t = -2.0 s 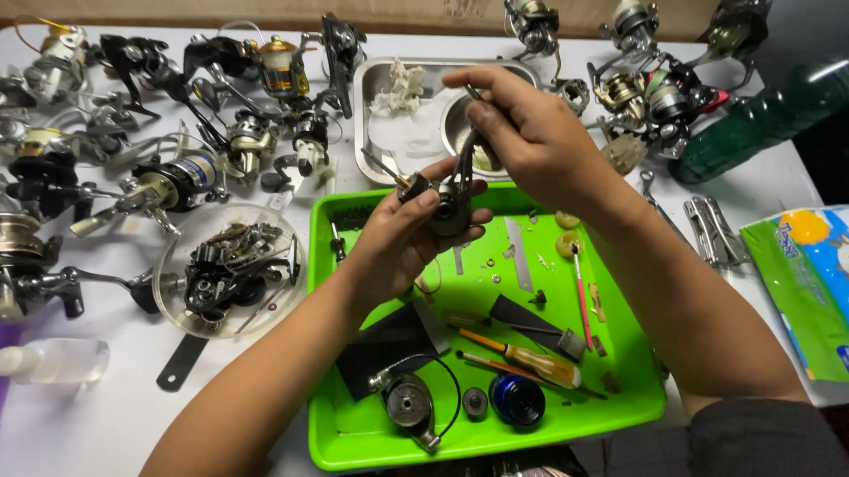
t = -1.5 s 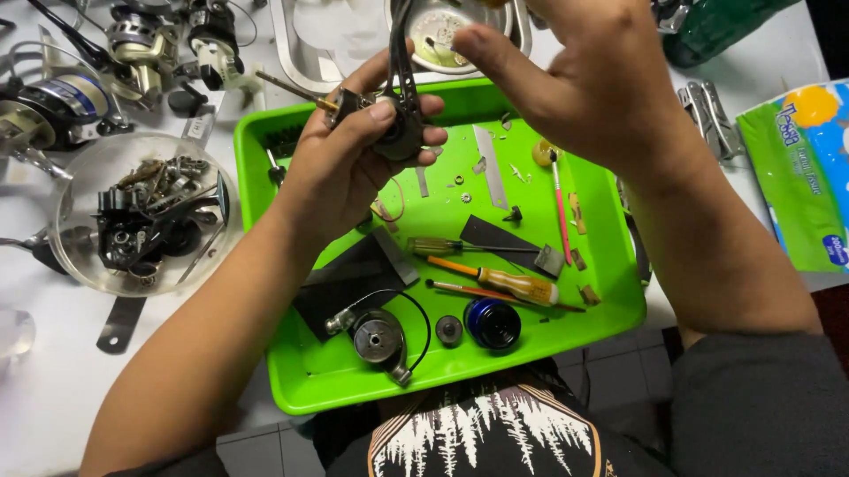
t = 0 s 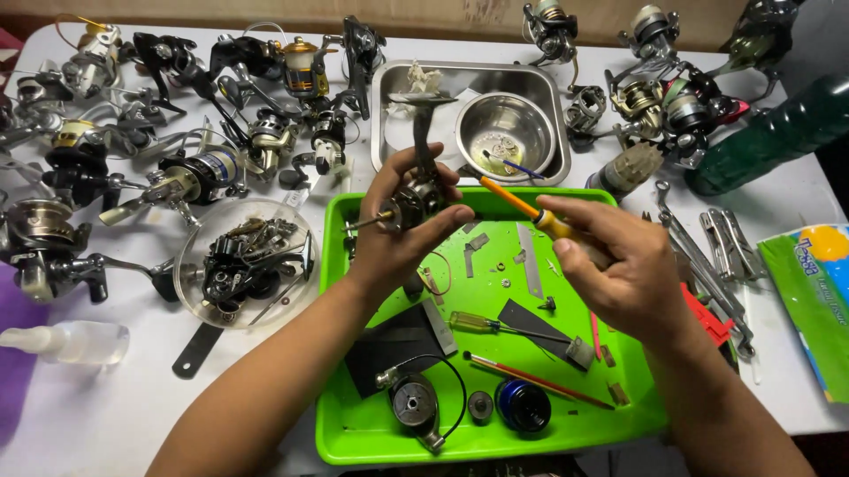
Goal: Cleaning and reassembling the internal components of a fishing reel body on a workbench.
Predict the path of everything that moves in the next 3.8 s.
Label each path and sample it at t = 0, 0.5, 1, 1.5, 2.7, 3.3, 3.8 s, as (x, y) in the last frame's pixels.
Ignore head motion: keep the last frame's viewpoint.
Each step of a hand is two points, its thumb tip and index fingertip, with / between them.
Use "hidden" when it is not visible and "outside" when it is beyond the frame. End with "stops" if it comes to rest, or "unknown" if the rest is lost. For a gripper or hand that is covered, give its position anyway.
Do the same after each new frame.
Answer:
dark fishing reel body: (417, 192) (428, 201) (434, 205) (438, 208) (452, 216) stops
orange-shaft screwdriver with yellow handle: (544, 220) (534, 240) (527, 248) (526, 247) (534, 251) (530, 238) (535, 238)
left hand: (466, 215)/(441, 152) (480, 229)/(446, 149) (489, 245)/(455, 151) (492, 247)/(460, 153) (504, 248)/(474, 152) (493, 235)/(469, 158) (494, 235)/(471, 159)
right hand: (564, 243)/(545, 204) (553, 262)/(535, 224) (547, 266)/(527, 230) (546, 266)/(524, 232) (541, 262)/(529, 238) (528, 255)/(531, 230) (532, 254)/(538, 228)

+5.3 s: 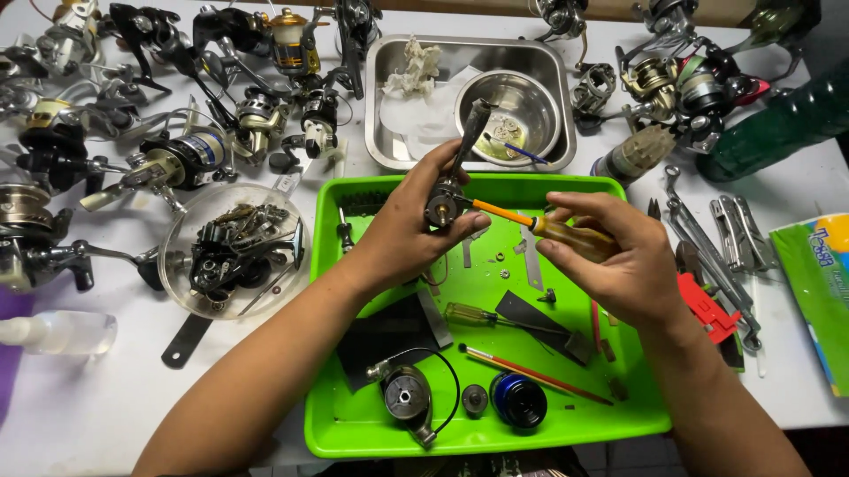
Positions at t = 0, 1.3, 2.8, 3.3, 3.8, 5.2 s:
orange-shaft screwdriver with yellow handle: (536, 224) (530, 224) (534, 230) (534, 232) (562, 224) (483, 216)
right hand: (542, 245)/(548, 200) (553, 233)/(544, 195) (543, 248)/(539, 211) (542, 249)/(536, 217) (563, 242)/(557, 216) (470, 218)/(470, 210)

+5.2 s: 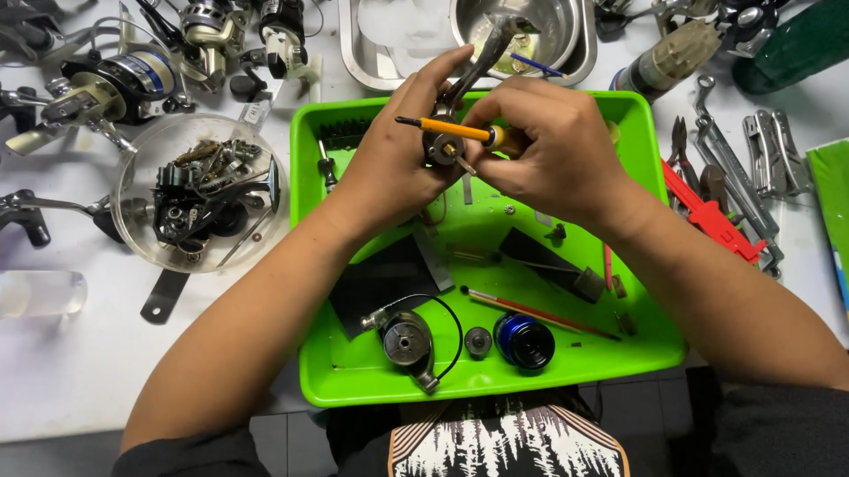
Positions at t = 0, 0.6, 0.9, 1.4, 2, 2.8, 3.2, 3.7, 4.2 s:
dark fishing reel body: (446, 133) (446, 127) (447, 127) (451, 125) (399, 85) (391, 88) (390, 88) (404, 107) (406, 109)
orange-shaft screwdriver with yellow handle: (488, 135) (487, 140) (489, 151) (490, 149) (545, 102) (505, 113) (502, 115) (512, 133) (515, 124)
left hand: (479, 151)/(467, 52) (479, 156)/(475, 50) (469, 158)/(469, 49) (475, 162)/(472, 42) (446, 98)/(415, 37) (433, 93)/(415, 19) (432, 94)/(415, 20) (441, 110)/(427, 19) (437, 111)/(430, 17)
right hand: (472, 139)/(472, 129) (480, 137)/(475, 127) (473, 141)/(473, 137) (479, 149)/(482, 142) (522, 122)/(539, 101) (504, 137)/(491, 95) (503, 142)/(489, 98) (515, 145)/(485, 114) (511, 140)/(503, 103)

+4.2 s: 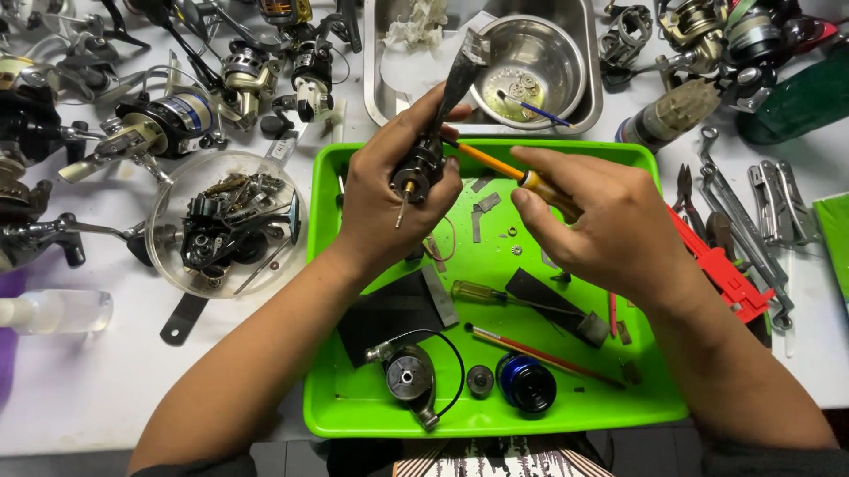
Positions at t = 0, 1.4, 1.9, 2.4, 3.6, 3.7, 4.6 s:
dark fishing reel body: (422, 162) (411, 150) (407, 148) (407, 149) (408, 147) (407, 148) (406, 139)
left hand: (451, 163)/(447, 84) (442, 154)/(436, 80) (441, 152)/(435, 81) (444, 151)/(435, 80) (443, 153)/(433, 86) (444, 151)/(434, 87) (442, 144)/(433, 77)
right hand: (519, 191)/(512, 158) (530, 180)/(525, 144) (526, 186)/(528, 149) (531, 190)/(533, 138) (536, 190)/(529, 133) (538, 185)/(523, 146) (524, 188)/(514, 148)

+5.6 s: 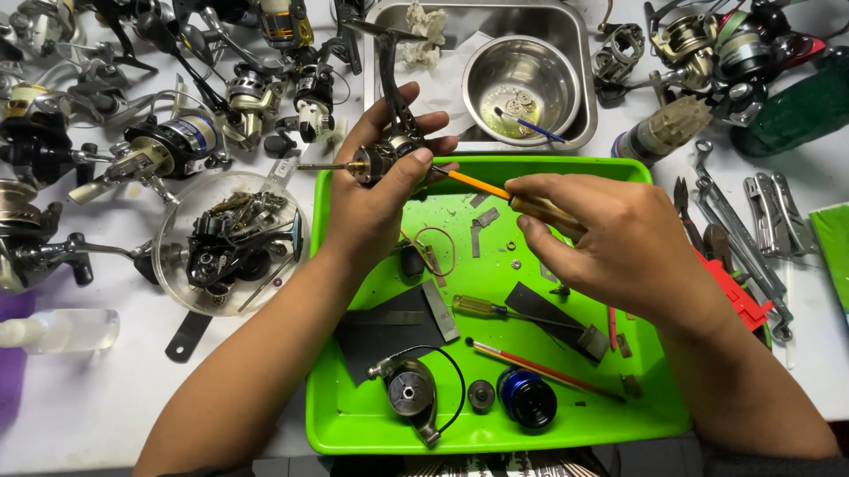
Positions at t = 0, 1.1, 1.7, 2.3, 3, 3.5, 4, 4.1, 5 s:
dark fishing reel body: (391, 152) (402, 156) (398, 156) (399, 155) (398, 163) (403, 174) (408, 161) stops
left hand: (424, 153)/(411, 93) (439, 162)/(430, 105) (434, 161)/(423, 103) (434, 161)/(424, 103) (435, 169)/(425, 109) (445, 175)/(434, 121) (448, 167)/(435, 112) (449, 164)/(435, 114) (449, 164)/(442, 126)
right hand: (522, 220)/(511, 192) (522, 203)/(506, 185) (517, 210)/(504, 184) (512, 214)/(502, 186) (507, 211)/(479, 209) (505, 226)/(488, 185) (512, 221)/(509, 188) (511, 227)/(510, 190) (520, 224)/(514, 181)

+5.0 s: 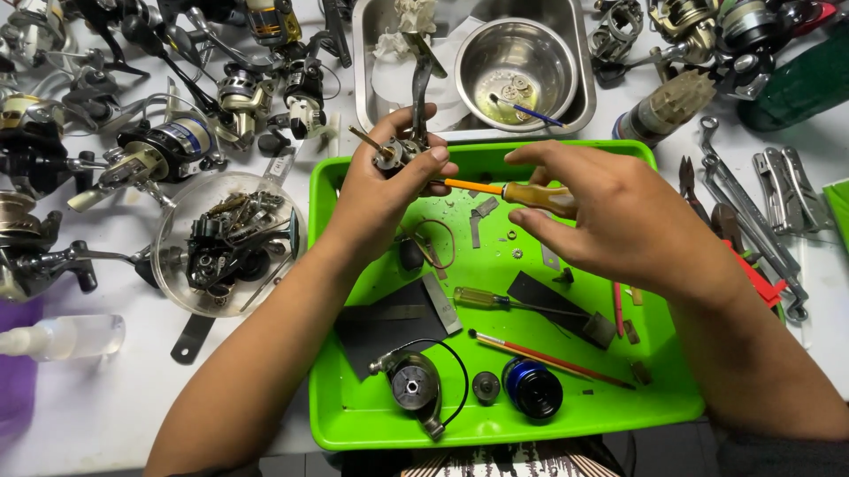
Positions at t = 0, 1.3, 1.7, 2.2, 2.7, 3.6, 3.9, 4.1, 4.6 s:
orange-shaft screwdriver with yellow handle: (507, 192) (515, 199) (520, 198) (516, 200) (510, 193) (496, 208) (490, 212) (491, 215) (498, 205)
left hand: (442, 152)/(434, 114) (449, 155)/(434, 124) (443, 151)/(431, 116) (422, 141)/(432, 105) (410, 130)/(421, 94) (446, 157)/(426, 85) (439, 155)/(413, 82) stops
right hand: (517, 211)/(510, 166) (532, 221)/(529, 170) (531, 212)/(526, 192) (534, 223)/(520, 201) (530, 216)/(511, 187) (507, 226)/(493, 215) (499, 236)/(483, 201) (499, 233)/(490, 205) (513, 210)/(523, 204)

